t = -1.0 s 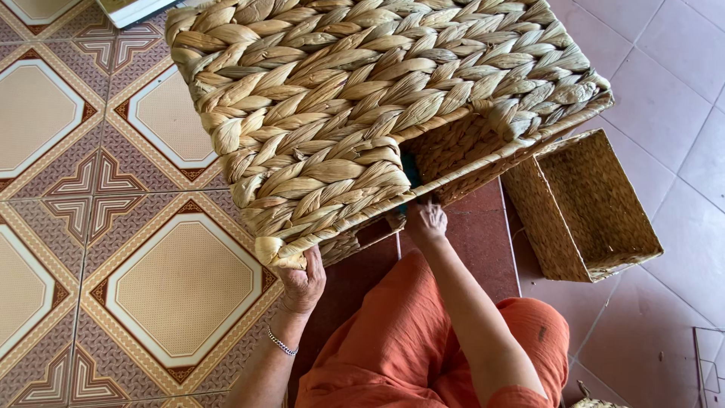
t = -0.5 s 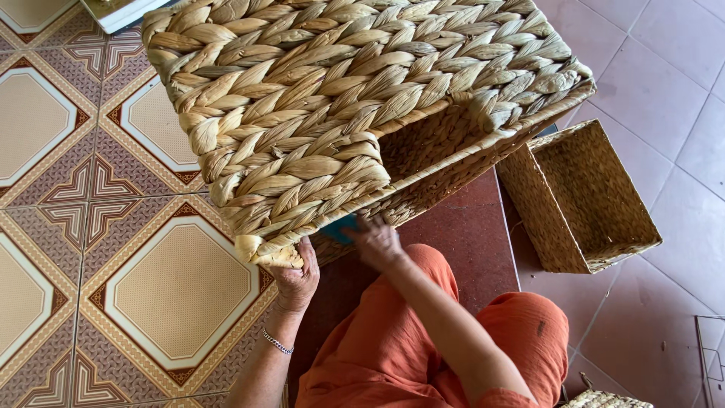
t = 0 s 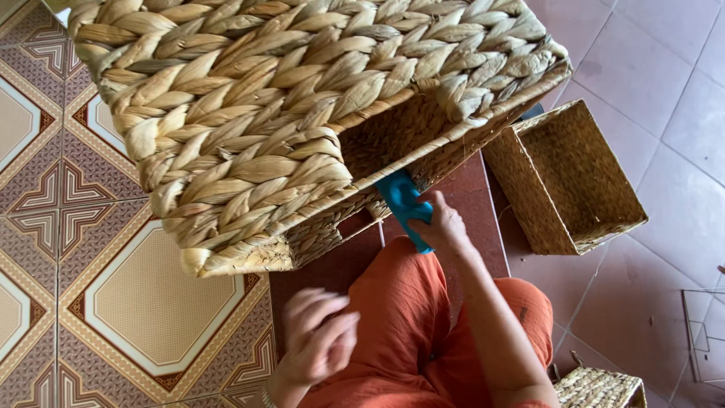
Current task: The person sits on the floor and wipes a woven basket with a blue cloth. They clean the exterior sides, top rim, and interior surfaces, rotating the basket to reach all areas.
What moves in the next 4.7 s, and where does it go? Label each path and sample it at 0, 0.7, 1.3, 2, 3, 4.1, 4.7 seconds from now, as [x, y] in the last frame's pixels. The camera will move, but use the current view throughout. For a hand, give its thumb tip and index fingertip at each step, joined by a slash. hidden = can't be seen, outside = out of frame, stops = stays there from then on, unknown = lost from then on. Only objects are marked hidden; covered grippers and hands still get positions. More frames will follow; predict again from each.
large woven basket: [312, 130] [312, 130] [312, 130] [312, 130] [328, 170] [237, 345] [188, 334]
blue cloth: [404, 206] [415, 221] [419, 225] [425, 190] [410, 202] [371, 244] [240, 329]
left hand: [352, 316]/[349, 308] [418, 176]/[418, 174] [423, 176]/[418, 177] [312, 287]/[305, 277] [242, 217]/[219, 192] [235, 359]/[233, 276] [188, 359]/[207, 285]
right hand: [412, 223]/[422, 196] [413, 227]/[427, 176] [413, 227]/[430, 177] [430, 205]/[454, 153] [420, 217]/[432, 174] [375, 283]/[379, 254] [266, 356]/[243, 347]

